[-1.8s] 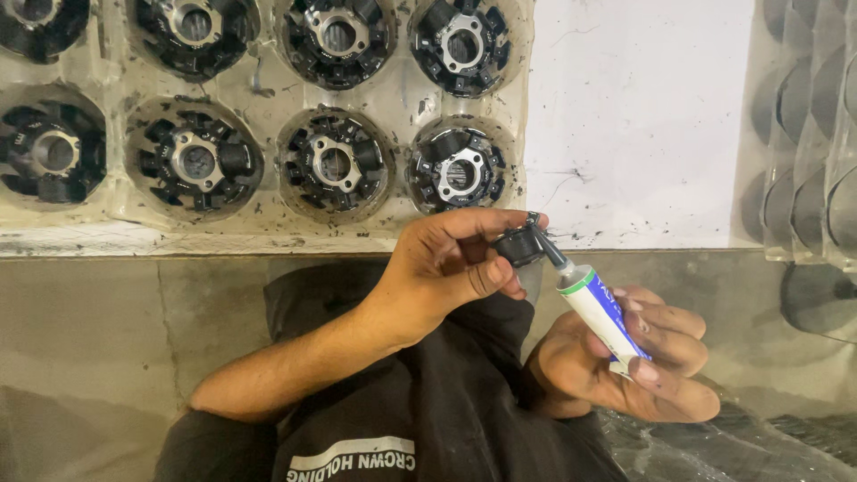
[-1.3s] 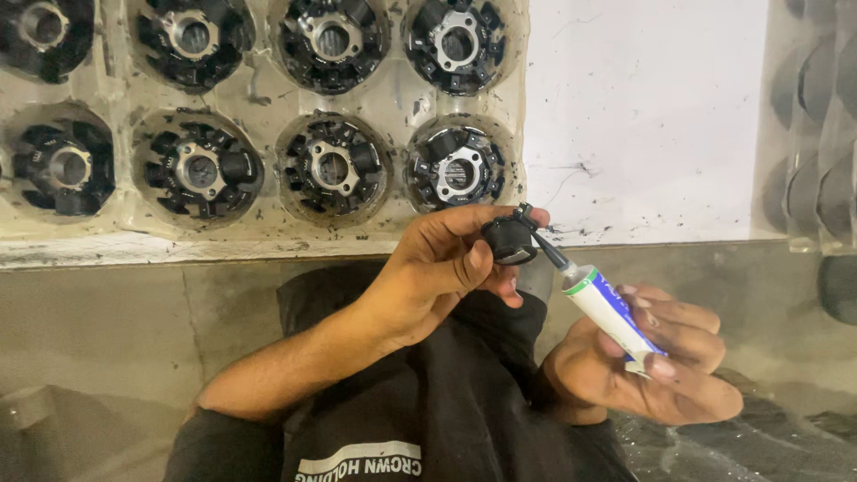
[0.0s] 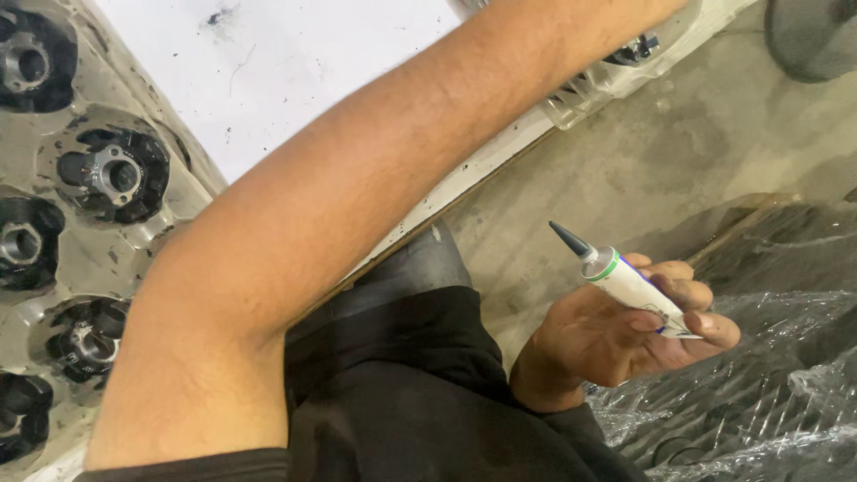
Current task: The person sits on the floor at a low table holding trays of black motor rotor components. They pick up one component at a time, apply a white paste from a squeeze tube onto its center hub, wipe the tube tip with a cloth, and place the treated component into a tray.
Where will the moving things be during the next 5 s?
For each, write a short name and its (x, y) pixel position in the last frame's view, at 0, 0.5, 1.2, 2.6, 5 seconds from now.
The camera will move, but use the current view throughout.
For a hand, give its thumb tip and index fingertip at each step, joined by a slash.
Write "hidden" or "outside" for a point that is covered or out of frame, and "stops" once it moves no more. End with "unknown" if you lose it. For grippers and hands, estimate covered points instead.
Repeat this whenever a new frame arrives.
white and blue squeeze tube: (629, 285) (623, 254) (452, 318) (429, 326) (665, 249)
small black round component: hidden (567, 6) (293, 304) (273, 316) outside
right hand: (654, 310)/(700, 317) (650, 271)/(690, 258) (460, 338)/(516, 321) (438, 338)/(498, 345) (688, 270)/(731, 256)

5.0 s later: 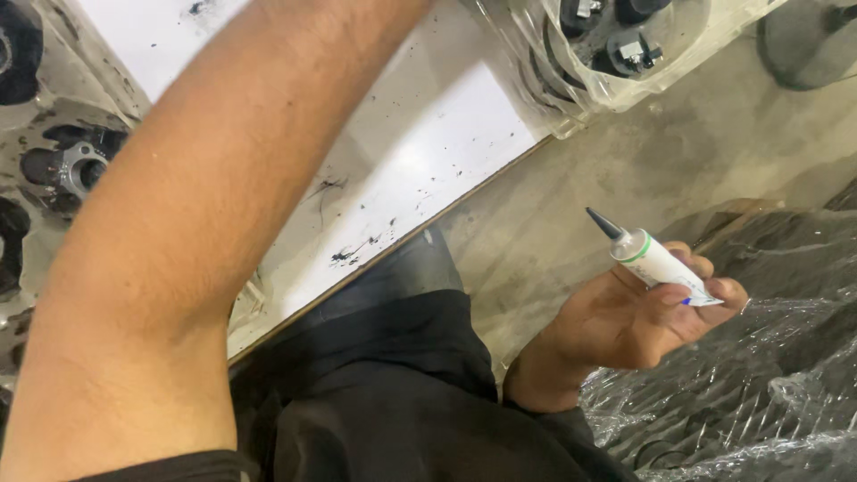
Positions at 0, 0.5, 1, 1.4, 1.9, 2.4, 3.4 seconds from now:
white and blue squeeze tube: (657, 265) (615, 260) (547, 260) (435, 302) (385, 329) (385, 327) (394, 327)
small black round component: hidden hidden hidden (273, 343) (222, 325) (230, 325) (264, 314)
right hand: (681, 288)/(723, 275) (642, 283)/(668, 276) (570, 282)/(602, 266) (453, 315)/(498, 292) (388, 346)/(447, 335) (387, 328)/(447, 340) (398, 338)/(452, 342)

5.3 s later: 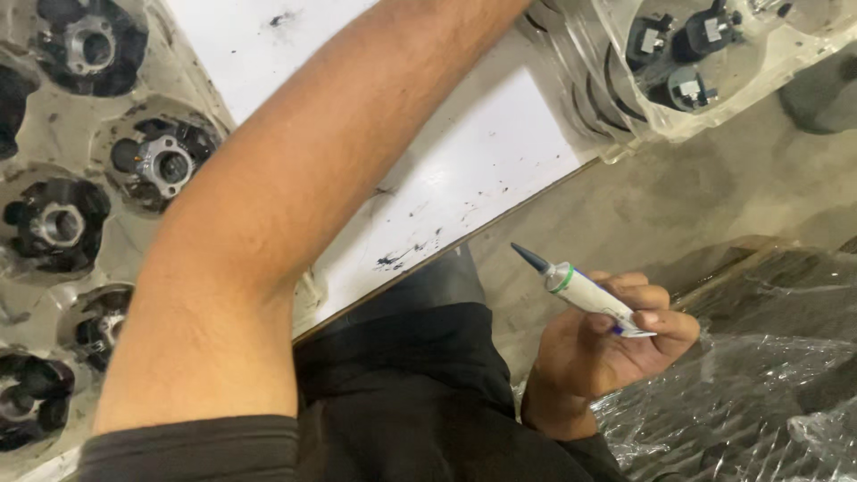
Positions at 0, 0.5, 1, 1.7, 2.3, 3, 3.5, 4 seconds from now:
white and blue squeeze tube: (589, 295) (559, 271) (565, 264) (458, 343) (483, 342) (480, 337) (473, 337) (491, 323)
small black round component: hidden hidden hidden (326, 316) (347, 300) (347, 293) (357, 289) (383, 302)
right hand: (603, 310)/(641, 315) (573, 287)/(614, 287) (578, 284)/(614, 278) (473, 349)/(528, 346) (486, 360)/(548, 363) (504, 354)/(547, 360) (488, 339)/(542, 358) (513, 321)/(554, 347)

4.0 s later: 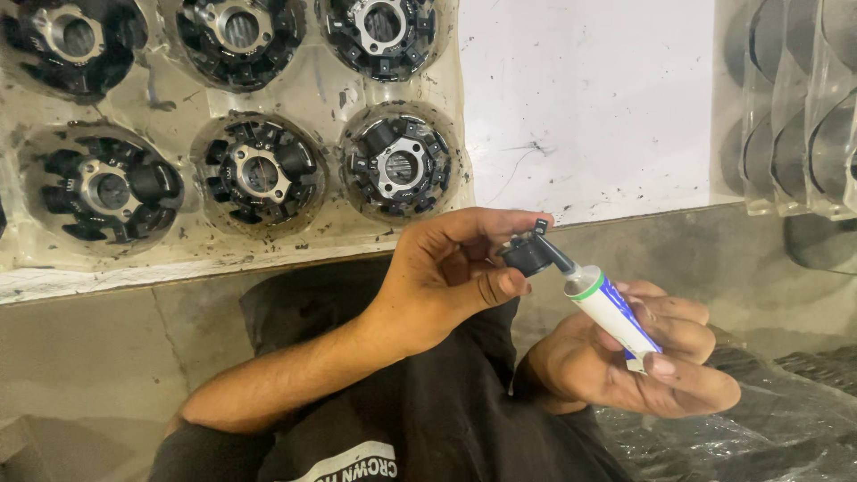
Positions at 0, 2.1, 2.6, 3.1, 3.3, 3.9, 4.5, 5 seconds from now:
white and blue squeeze tube: (609, 311) (656, 312) (639, 301) (643, 305) (647, 291) (517, 311) (581, 323) (567, 308)
small black round component: hidden hidden hidden hidden (650, 67) (402, 229) (460, 231) (471, 231)
right hand: (640, 316)/(670, 353) (670, 330)/(701, 342) (650, 319)/(682, 326) (652, 323)/(681, 330) (648, 312)/(682, 318) (524, 329)/(582, 339) (586, 334)/(636, 357) (592, 320)/(626, 348)

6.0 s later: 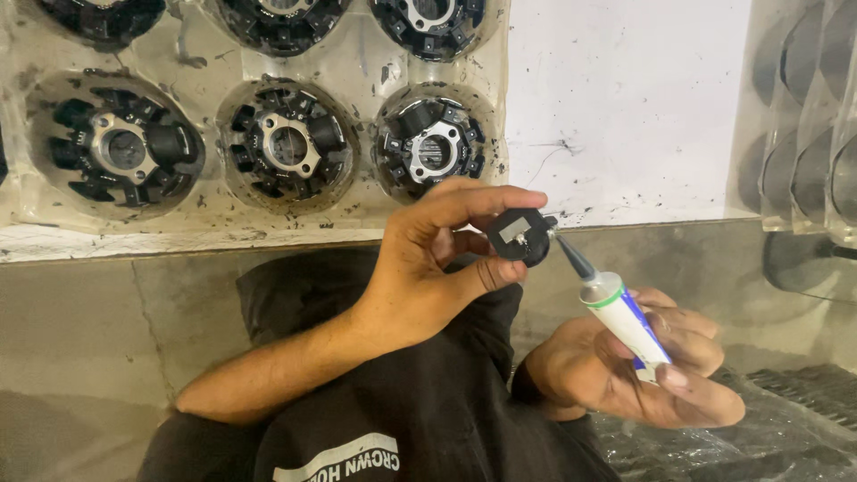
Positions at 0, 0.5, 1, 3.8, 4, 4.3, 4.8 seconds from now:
white and blue squeeze tube: (624, 319) (601, 305) (597, 303) (685, 303) (716, 320) (675, 319) (614, 317)
small black round component: hidden hidden hidden hidden outside (610, 198) (521, 231)
left hand: (518, 269)/(528, 200) (512, 278)/(531, 219) (497, 261)/(520, 214) unknown
right hand: (637, 324)/(673, 360) (630, 311)/(658, 349) (601, 309)/(652, 345) (699, 325)/(717, 338) (721, 340)/(740, 346) (674, 335)/(708, 347) (622, 333)/(669, 360)

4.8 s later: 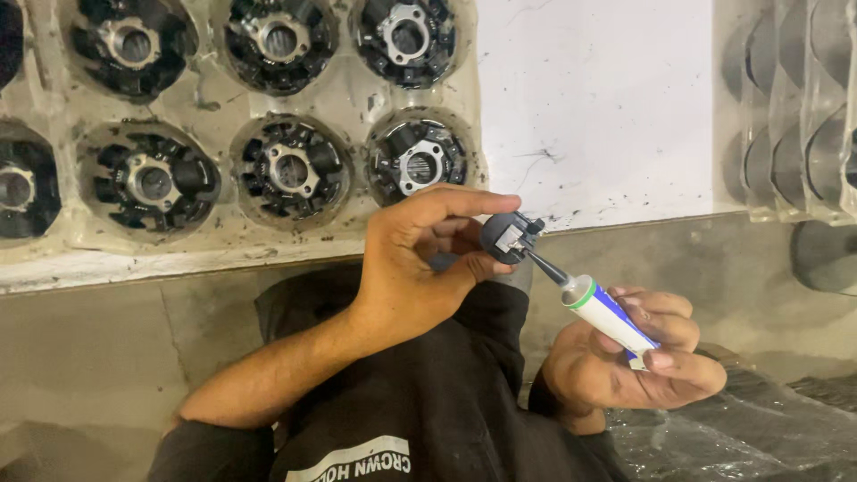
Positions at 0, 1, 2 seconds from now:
white and blue squeeze tube: (605, 315) (582, 317) (575, 308)
small black round component: (508, 237) (484, 238) (492, 251)
left hand: (494, 255)/(509, 202) (479, 264)/(487, 201) (483, 274)/(506, 220)
right hand: (613, 328)/(663, 353) (592, 312)/(638, 355) (611, 318)/(638, 357)

